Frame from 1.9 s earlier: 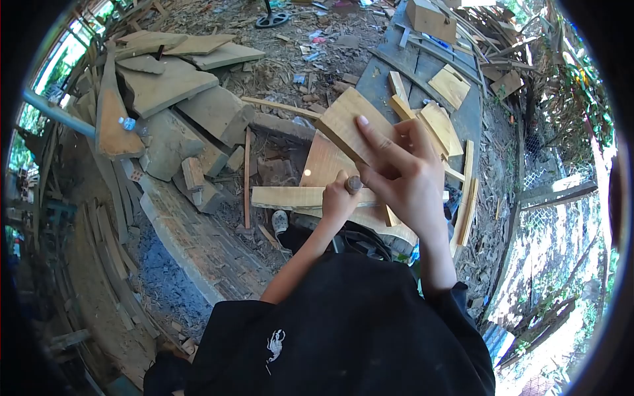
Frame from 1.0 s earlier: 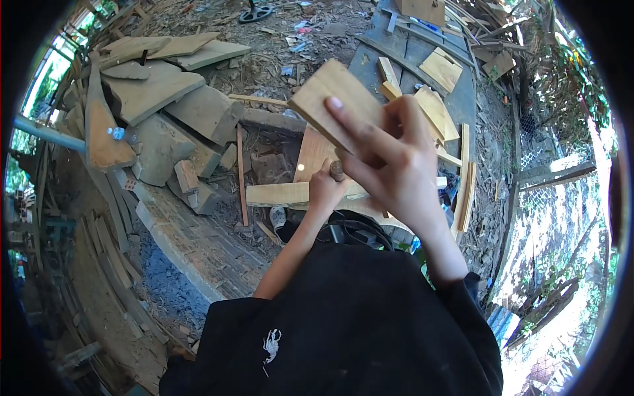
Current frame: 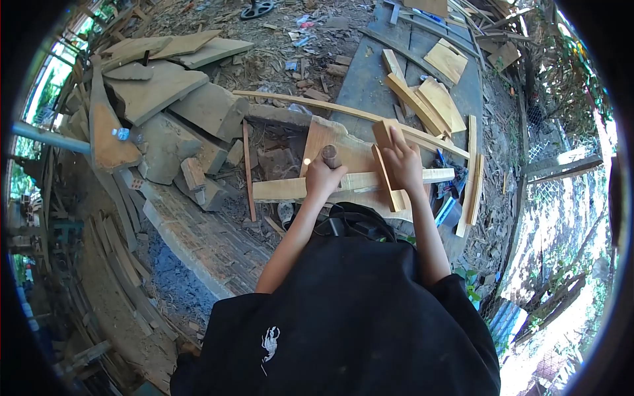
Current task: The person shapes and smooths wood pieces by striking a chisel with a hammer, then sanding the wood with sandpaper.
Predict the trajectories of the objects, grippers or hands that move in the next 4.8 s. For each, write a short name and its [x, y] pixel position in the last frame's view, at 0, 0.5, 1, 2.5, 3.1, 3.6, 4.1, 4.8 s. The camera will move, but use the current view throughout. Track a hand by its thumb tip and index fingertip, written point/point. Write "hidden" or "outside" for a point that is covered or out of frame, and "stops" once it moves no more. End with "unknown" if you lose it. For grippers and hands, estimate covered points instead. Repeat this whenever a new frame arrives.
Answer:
wood-handled chisel: [332, 161] [318, 163] [304, 198] [313, 179] hidden hidden [304, 179] [299, 204]
short wooden mallet block: [390, 144] [393, 159] [393, 162] [393, 159] [336, 160] [330, 147] [391, 131] [392, 161]
left hand: [344, 169]/[332, 158] [328, 164]/[321, 157] [302, 206]/[292, 194] [317, 183]/[311, 172] [333, 172]/[324, 164] [338, 171]/[329, 162] [304, 182]/[299, 172] [294, 216]/[284, 204]
right hand: [387, 152]/[393, 130] [389, 172]/[394, 149] [388, 172]/[394, 149] [387, 169]/[391, 145] [324, 171]/[297, 152] [329, 165]/[286, 150] [383, 147]/[380, 116] [384, 173]/[389, 147]

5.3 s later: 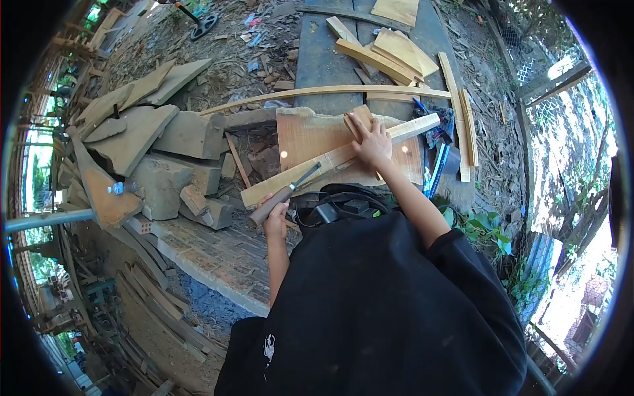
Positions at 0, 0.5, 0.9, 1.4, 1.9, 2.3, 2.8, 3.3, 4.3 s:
wood-handled chisel: [284, 194] [285, 191] [284, 185] [280, 173] [278, 175] [280, 173] [286, 162] [288, 153] hidden
short wooden mallet block: [362, 127] [361, 126] [361, 127] [361, 127] [361, 126] [360, 126] [363, 133] [360, 132] [282, 134]
left hand: [285, 205]/[271, 195] [283, 201]/[270, 192] [285, 192]/[273, 183] [282, 174]/[270, 168] [282, 174]/[269, 169] [284, 171]/[272, 167] [296, 160]/[287, 158] [302, 154]/[292, 154] [314, 145]/[303, 138]
right hand: [357, 141]/[353, 114] [357, 141]/[353, 114] [357, 141]/[353, 114] [357, 141]/[353, 114] [357, 141]/[352, 113] [356, 142]/[352, 114] [369, 136]/[377, 121] [361, 146]/[372, 124] [312, 157]/[287, 135]

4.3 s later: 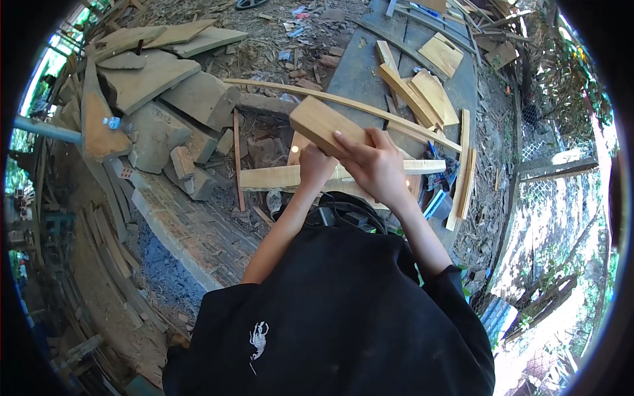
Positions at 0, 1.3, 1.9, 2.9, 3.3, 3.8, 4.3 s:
wood-handled chisel: hidden hidden [315, 150] [282, 180] [282, 186] [284, 184] [292, 179]
short wooden mallet block: [332, 129] [342, 135] [373, 114] [371, 146] stops
left hand: [340, 151]/[331, 140] [340, 152]/[329, 135] [326, 157]/[315, 150] [270, 184]/[269, 178] [273, 190]/[267, 181] [275, 188]/[269, 181] [281, 178]/[276, 175]
right hand: [349, 160]/[338, 133] [355, 164]/[350, 139] [378, 147]/[385, 121] [372, 168]/[378, 146] stops

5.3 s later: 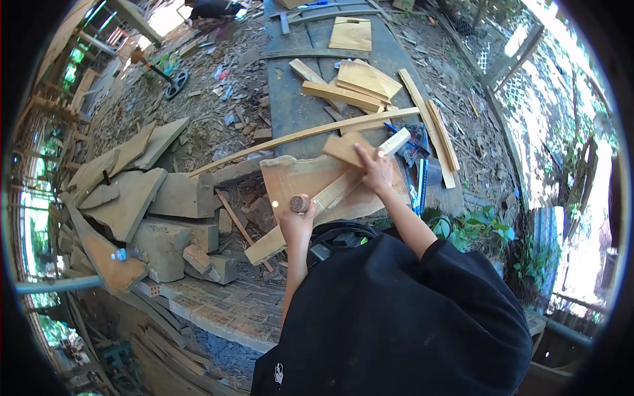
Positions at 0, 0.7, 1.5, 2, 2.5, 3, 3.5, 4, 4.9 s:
wood-handled chisel: [301, 205] [284, 201] [341, 184] [341, 184] [341, 184] [341, 184] [337, 186] [338, 187] [332, 176]
long tapered wooden plank: [329, 197] [329, 197] [329, 197] [329, 197] [329, 197] [329, 197] [309, 216] [310, 216] [317, 212]
left hand: [315, 202]/[305, 199] [292, 193]/[287, 189] [305, 182]/[310, 193] unknown

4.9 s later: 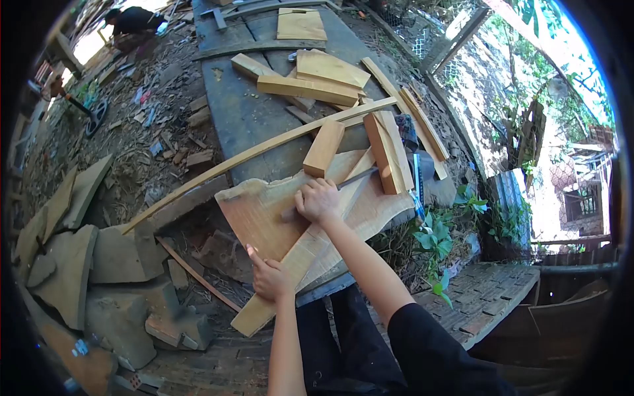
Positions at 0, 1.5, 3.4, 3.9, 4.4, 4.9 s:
long tapered wooden plank: [312, 247] [326, 222] [298, 251] [306, 271] [372, 304] outside
dark sandpaper sheet: [405, 129] [445, 133] hidden [355, 323] [360, 315] [362, 316]
left hand: [264, 261]/[246, 247] [266, 260]/[249, 245] [224, 347]/[232, 331] [249, 362]/[242, 352] outside unknown
right hand: [300, 193]/[306, 195] [443, 148]/[446, 148] [343, 327]/[345, 325] [359, 341]/[363, 335] [364, 333]/[365, 327] [367, 335]/[369, 329]

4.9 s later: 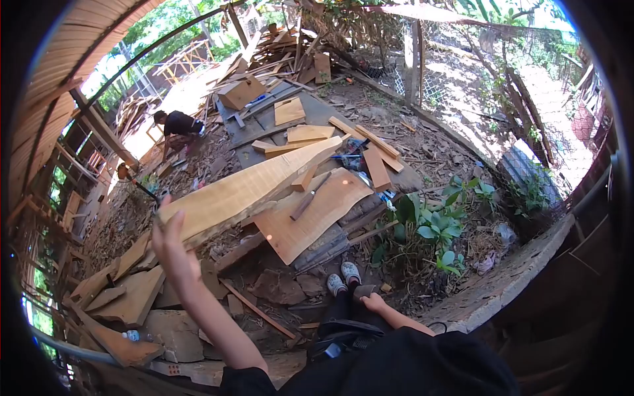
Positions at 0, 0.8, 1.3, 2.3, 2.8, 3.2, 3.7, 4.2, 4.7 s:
long tapered wooden plank: [248, 188] [204, 291] [210, 299] [223, 339] [213, 336] [213, 329] [212, 325] [207, 322] [217, 322]
dark sandpaper sheet: [364, 292] [364, 292] [367, 289] [278, 284] [274, 273] [263, 284] [281, 245] [272, 240] [225, 310]
left hand: [175, 212]/[168, 197] [132, 358]/[121, 327] [148, 375]/[105, 300] outside/[145, 384] outside/[152, 380] outside/[166, 394] outside/[148, 382] outside/[161, 378] outside/[146, 374]
right hand: [361, 299]/[367, 299] [361, 299]/[366, 297] [364, 296]/[369, 295] [282, 303]/[271, 288] [277, 286]/[271, 277] [269, 298]/[263, 288] [284, 254]/[292, 253] [275, 246]/[275, 244] [245, 333]/[225, 320]

